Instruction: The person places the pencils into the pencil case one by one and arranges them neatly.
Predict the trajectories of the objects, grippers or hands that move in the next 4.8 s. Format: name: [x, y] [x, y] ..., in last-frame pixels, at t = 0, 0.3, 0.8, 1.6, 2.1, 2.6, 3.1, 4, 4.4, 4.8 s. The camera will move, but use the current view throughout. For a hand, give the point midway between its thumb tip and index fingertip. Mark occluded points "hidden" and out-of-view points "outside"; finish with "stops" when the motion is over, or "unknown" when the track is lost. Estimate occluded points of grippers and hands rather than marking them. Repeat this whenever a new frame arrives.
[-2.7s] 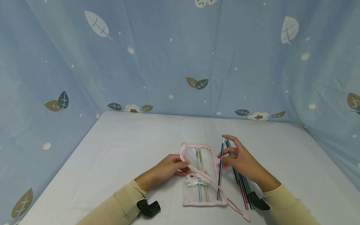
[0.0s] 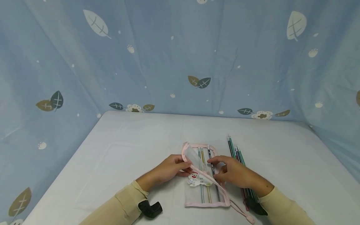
right hand: [209, 170] [209, 171] [213, 166] [227, 156] [234, 155] [240, 155] [242, 160] [243, 161] [244, 159] [244, 155]

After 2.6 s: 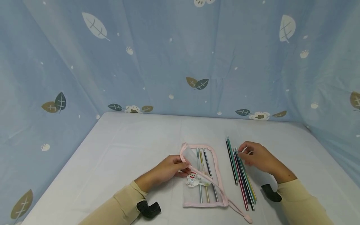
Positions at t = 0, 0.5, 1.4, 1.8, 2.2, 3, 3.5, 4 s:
yellow pencil: [247, 176] [247, 176] [248, 175] [249, 174] [250, 172] [244, 167] [238, 163] [231, 161]
right hand: [238, 155] [240, 160] [241, 161] [242, 159] [242, 155] [238, 151] [237, 148] [232, 145]

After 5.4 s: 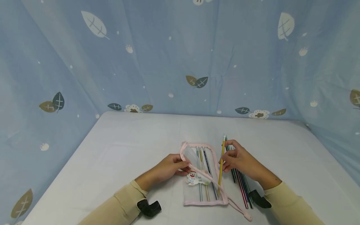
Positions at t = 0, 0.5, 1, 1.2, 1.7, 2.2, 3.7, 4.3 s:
yellow pencil: [222, 166] [218, 169] [214, 171] [213, 172] [210, 172] stops
right hand: [222, 152] [215, 153] [209, 157] [207, 158] [205, 160] [204, 160] [237, 151] [239, 155]

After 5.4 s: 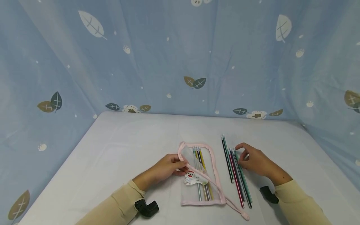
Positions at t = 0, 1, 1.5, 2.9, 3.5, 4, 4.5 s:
teal pencil: [242, 175] [247, 176] [247, 173] [237, 168] [226, 158] [220, 160] [217, 165]
right hand: [236, 157] [237, 157] [237, 153] [231, 145] [226, 135] [222, 139] [216, 146]

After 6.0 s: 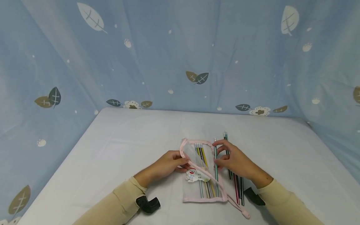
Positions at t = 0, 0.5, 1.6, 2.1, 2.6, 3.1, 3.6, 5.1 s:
right hand: [213, 154] [212, 159] [209, 164] [209, 165] [209, 166] [209, 162] [213, 156] [217, 157]

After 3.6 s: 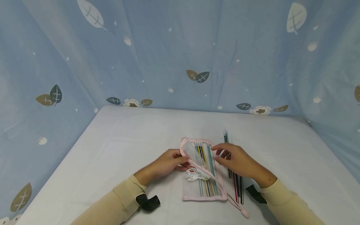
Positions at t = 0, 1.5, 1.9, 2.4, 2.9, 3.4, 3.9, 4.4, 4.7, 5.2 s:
black striped pencil: [242, 176] [242, 176] [242, 176] [242, 176] [242, 176] [241, 176] [241, 176] [251, 175] [252, 174] [250, 172]
right hand: [212, 156] [217, 157] [219, 156] [226, 150] [236, 149] [238, 151] [236, 153] stops

